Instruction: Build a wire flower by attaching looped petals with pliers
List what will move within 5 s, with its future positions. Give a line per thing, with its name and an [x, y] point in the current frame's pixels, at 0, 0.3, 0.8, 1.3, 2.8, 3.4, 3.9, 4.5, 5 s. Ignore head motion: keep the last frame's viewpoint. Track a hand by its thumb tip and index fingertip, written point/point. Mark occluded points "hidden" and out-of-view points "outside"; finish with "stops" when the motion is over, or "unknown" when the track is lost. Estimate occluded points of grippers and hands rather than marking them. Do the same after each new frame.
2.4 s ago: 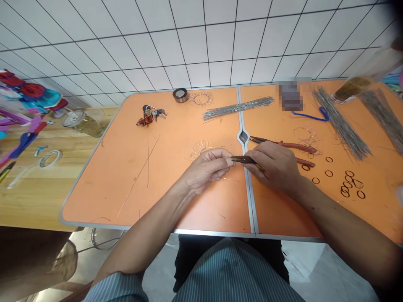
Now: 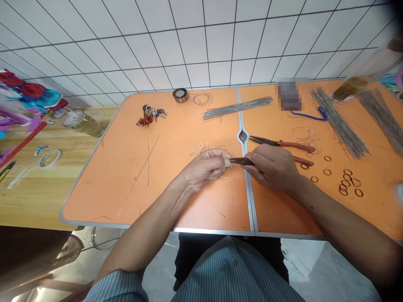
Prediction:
yellow-handled pliers: [246, 162] [246, 162] [247, 150] [244, 155] [244, 159] [246, 156] [245, 165] [247, 166] [246, 172]
short bent wire petal piece: [228, 160] [228, 160] [227, 152] [227, 148] [228, 158] [228, 152] [223, 151] [223, 150] [218, 145]
left hand: [236, 165]/[228, 166] [236, 164]/[228, 165] [232, 152]/[227, 157] [231, 149]/[227, 154] [232, 162]/[224, 163] [231, 153]/[224, 157] [229, 147]/[221, 149] [229, 147]/[223, 149] [222, 144]/[218, 146]
right hand: [243, 164]/[247, 164] [242, 164]/[247, 164] [243, 155]/[248, 163] [239, 158]/[243, 162] [242, 161]/[245, 161] [243, 159]/[244, 161] [244, 167]/[247, 165] [245, 166]/[249, 167] [271, 150]/[272, 143]

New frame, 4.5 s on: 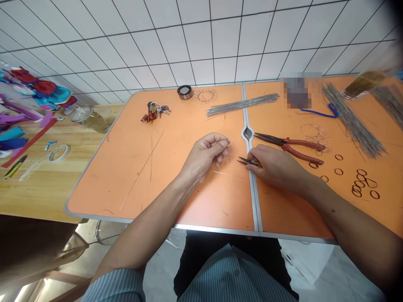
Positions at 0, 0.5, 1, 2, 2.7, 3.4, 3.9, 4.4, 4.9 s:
red-handled long-nose pliers: [284, 143] [284, 144] [287, 142] [245, 152] [251, 148] [248, 150] [246, 151] [244, 152] [244, 153]
short bent wire petal piece: [228, 145] [223, 140] [229, 145] [221, 136] [218, 137] [219, 132] [216, 132] stops
left hand: [234, 142]/[228, 145] [226, 140]/[222, 142] [232, 143]/[227, 146] [225, 133]/[222, 135] [222, 133]/[218, 136] [223, 135]/[216, 140] [217, 136]/[215, 140] [215, 140]/[214, 144] [214, 141]/[214, 144]
right hand: [250, 164]/[254, 165] [278, 147]/[279, 140] [283, 144]/[282, 142] [246, 162]/[241, 168] [251, 154]/[246, 156] [253, 154]/[244, 152] [252, 154]/[243, 151] [250, 155]/[246, 160] [248, 156]/[244, 160]

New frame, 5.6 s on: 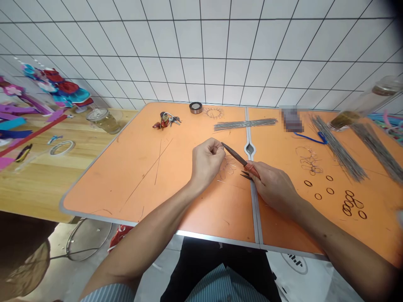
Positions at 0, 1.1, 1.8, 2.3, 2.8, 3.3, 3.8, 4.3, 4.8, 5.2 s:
red-handled long-nose pliers: [247, 165] [246, 165] [280, 151] [278, 159] [280, 168] stops
short bent wire petal piece: [222, 144] [221, 143] [225, 148] [232, 152] [237, 157] [246, 160] [250, 158] [266, 149] [255, 159] [249, 159]
left hand: [220, 152]/[221, 154] [220, 151]/[220, 153] [229, 146]/[224, 149] [238, 150]/[230, 150] [241, 152]/[233, 155] [242, 151]/[235, 155] [248, 154]/[240, 156] [220, 141]/[219, 142] [213, 154]/[219, 155] [209, 146]/[211, 145]
right hand: [250, 170]/[245, 171] [251, 170]/[245, 171] [279, 156]/[278, 156] [276, 158]/[281, 160] [244, 171]/[234, 177] [248, 161]/[249, 162] [253, 153]/[256, 155] [260, 146]/[268, 150] [251, 157]/[253, 157] [245, 161]/[247, 157]

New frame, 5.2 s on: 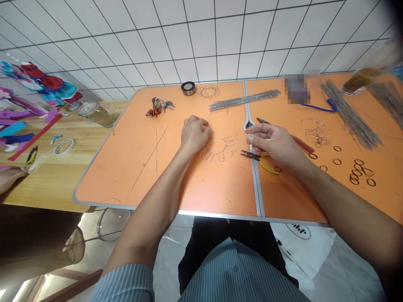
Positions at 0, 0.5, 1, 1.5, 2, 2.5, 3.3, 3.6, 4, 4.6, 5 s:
wire flower ring with looped petals: [219, 148] [219, 148] [219, 148] [221, 150] [221, 145] [228, 146] [231, 151] [231, 151] [231, 151] [232, 152] [234, 153]
short bent wire petal piece: [249, 137] [246, 142] [246, 144] [234, 140] [231, 140] [242, 131] [244, 130] [251, 123] [248, 127] [244, 131] [243, 132]
left hand: [207, 128]/[209, 128] [212, 127]/[212, 129] [211, 131]/[211, 134] [225, 119]/[220, 126] [228, 122]/[221, 127] [234, 130]/[229, 135] [238, 135]/[234, 138] [238, 134]/[235, 139] [239, 135]/[234, 139] [240, 136]/[236, 139] [241, 137]/[238, 140]
right hand: [245, 140]/[247, 135] [241, 144]/[243, 139] [238, 146]/[241, 141] [233, 132]/[234, 131] [231, 133]/[232, 132] [247, 122]/[248, 121] [247, 121]/[249, 122] [250, 116]/[254, 117] [250, 116]/[254, 117] [247, 125]/[246, 125] [246, 128]/[243, 128]

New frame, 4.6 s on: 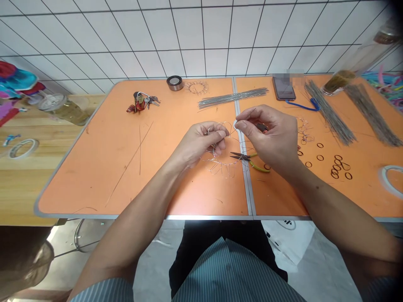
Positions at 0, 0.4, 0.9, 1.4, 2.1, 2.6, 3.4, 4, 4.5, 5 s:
yellow-handled pliers: [246, 158] [246, 158] [246, 158] [246, 158] [246, 158] [246, 159] [271, 139] [257, 119] [248, 120] [240, 124]
wire flower ring with looped petals: [222, 151] [224, 152] [228, 160] [226, 159] [219, 151] [222, 152] [222, 150] [226, 152] [225, 152] [223, 151]
short bent wire petal piece: [234, 128] [233, 130] [235, 128] [230, 126] [214, 119] [214, 115] [211, 112] [215, 112] [218, 114] [217, 114]
left hand: [230, 134]/[226, 137] [231, 135]/[228, 138] [232, 146]/[233, 141] [239, 136]/[230, 144] [221, 123]/[217, 130] [221, 120]/[217, 129] [219, 119]/[213, 126] [226, 122]/[219, 130] [232, 120]/[223, 127] [226, 123]/[219, 130]
right hand: [237, 122]/[236, 122] [236, 125]/[233, 125] [231, 123]/[233, 121] [223, 121]/[227, 122] [254, 149]/[251, 142] [258, 167]/[263, 164] [257, 153]/[262, 148] [236, 138]/[241, 133] [233, 140]/[234, 131] [229, 144]/[228, 135]

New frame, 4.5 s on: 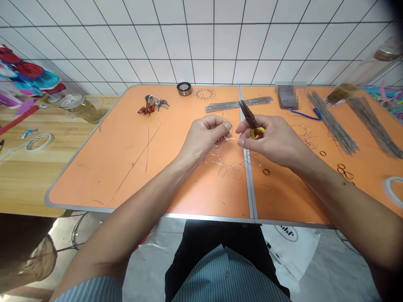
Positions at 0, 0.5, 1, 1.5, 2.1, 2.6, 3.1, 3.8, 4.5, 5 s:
yellow-handled pliers: [253, 124] [246, 128] [244, 128] [242, 129] [245, 140] [243, 139] [240, 141] stops
left hand: [238, 124]/[229, 130] [233, 127]/[225, 133] [234, 125]/[224, 133] [233, 126]/[222, 133] [231, 128]/[222, 133] [230, 127]/[222, 133] [233, 126]/[222, 135] stops
right hand: [238, 143]/[239, 135] [234, 147]/[233, 138] [232, 147]/[231, 139] [231, 144]/[231, 140] [243, 143]/[252, 145] [242, 142]/[255, 145] [240, 143]/[254, 147] [239, 144]/[253, 147] [238, 144]/[255, 151] [238, 146]/[255, 152]

